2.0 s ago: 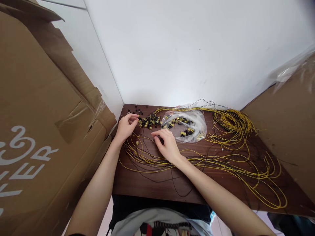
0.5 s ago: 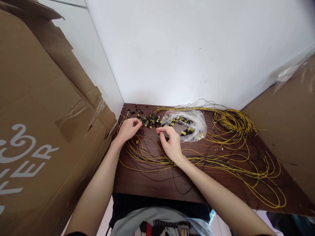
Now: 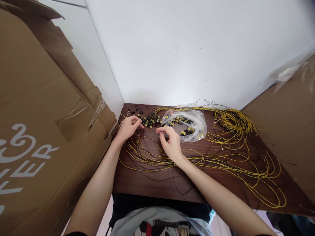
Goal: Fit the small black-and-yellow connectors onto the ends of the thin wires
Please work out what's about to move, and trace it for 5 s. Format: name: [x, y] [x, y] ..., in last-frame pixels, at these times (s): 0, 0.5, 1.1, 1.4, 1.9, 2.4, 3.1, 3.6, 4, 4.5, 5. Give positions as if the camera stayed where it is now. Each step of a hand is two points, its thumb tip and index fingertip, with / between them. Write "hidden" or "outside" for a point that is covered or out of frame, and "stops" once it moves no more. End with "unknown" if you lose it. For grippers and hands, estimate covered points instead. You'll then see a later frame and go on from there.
left hand: [142, 121]/[142, 124] [144, 120]/[143, 122] [143, 120]/[142, 122] [142, 120]/[141, 121] [142, 121]/[140, 123] [145, 126]/[142, 124] [144, 124]/[143, 126] [142, 123]/[143, 125] [135, 117]/[135, 118] [142, 118]/[140, 118] [146, 120]/[142, 120]

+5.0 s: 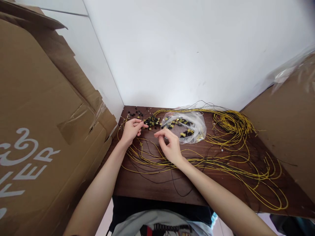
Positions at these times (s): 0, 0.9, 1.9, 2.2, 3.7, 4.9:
left hand: [146, 122]/[142, 123] [143, 122]/[141, 123] [139, 122]/[140, 124] [135, 120]/[136, 122] [139, 120]/[141, 118] [154, 127]/[155, 127]

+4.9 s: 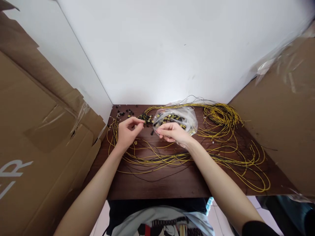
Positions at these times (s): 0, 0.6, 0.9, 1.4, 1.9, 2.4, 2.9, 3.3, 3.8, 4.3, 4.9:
left hand: [145, 126]/[146, 125] [130, 117]/[128, 117] [152, 129]/[152, 128] [157, 135]/[156, 135] [146, 123]/[145, 123] [119, 111]/[118, 116] [148, 124]/[147, 123] [158, 134]/[158, 134] [157, 134]/[157, 134] [129, 112]/[127, 116] [123, 111]/[122, 114]
right hand: [157, 132]/[156, 133] [157, 137]/[159, 139] [157, 136]/[158, 137] [156, 134]/[159, 137] [159, 134]/[160, 138] [159, 138]/[160, 142] [157, 136]/[159, 141] [157, 134]/[158, 138] [157, 135]/[158, 138] [158, 137]/[160, 140] [166, 141]/[163, 142]

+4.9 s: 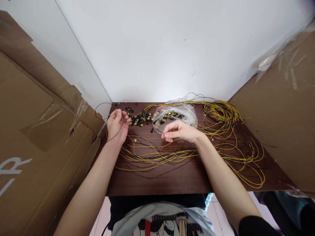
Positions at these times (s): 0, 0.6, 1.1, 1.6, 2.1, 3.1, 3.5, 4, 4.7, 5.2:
thin black wire: [164, 173] [164, 173] [167, 166] [166, 166] [168, 166] [163, 149] [170, 147] [178, 162] [179, 164] [178, 166]
left hand: [122, 108]/[121, 112] [134, 116]/[135, 117] [151, 129]/[148, 130] [161, 138]/[158, 139] [162, 139]/[160, 139] [156, 128]/[155, 128] [158, 131]/[157, 131] [159, 131]/[157, 132] [159, 132]/[161, 130] [160, 133]/[161, 128]
right hand: [165, 139]/[163, 139] [165, 136]/[162, 139] [183, 129]/[178, 130] [209, 146]/[203, 147] [237, 146]/[238, 147] [167, 166]/[163, 170] [181, 141]/[180, 143] [184, 108]/[182, 107] [177, 124]/[175, 125] [170, 121]/[167, 121]

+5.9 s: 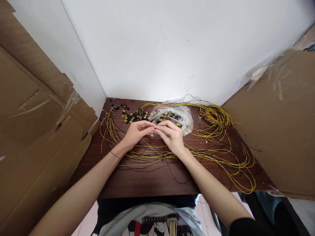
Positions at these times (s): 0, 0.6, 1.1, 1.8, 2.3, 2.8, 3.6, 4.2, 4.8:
right hand: [157, 130]/[152, 127] [161, 126]/[156, 122] [158, 128]/[157, 129] [161, 129]/[159, 131] [162, 130]/[162, 133] [161, 132]/[162, 134] [160, 130]/[159, 133] stops

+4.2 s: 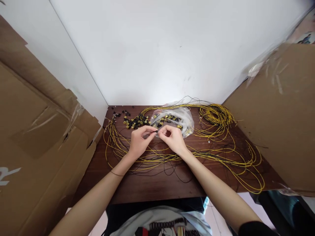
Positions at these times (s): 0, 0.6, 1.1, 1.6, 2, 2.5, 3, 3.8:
left hand: [156, 134]/[157, 131] [156, 134]/[156, 132] [154, 132]/[151, 125] [155, 131]/[153, 129] [155, 132]/[152, 130] [156, 133]/[156, 131] stops
right hand: [160, 133]/[160, 135] [159, 133]/[158, 136] [159, 131]/[158, 134] [158, 131]/[157, 134] [159, 132]/[158, 135] [159, 130]/[158, 129] [161, 130]/[160, 131] [158, 131]/[158, 129]

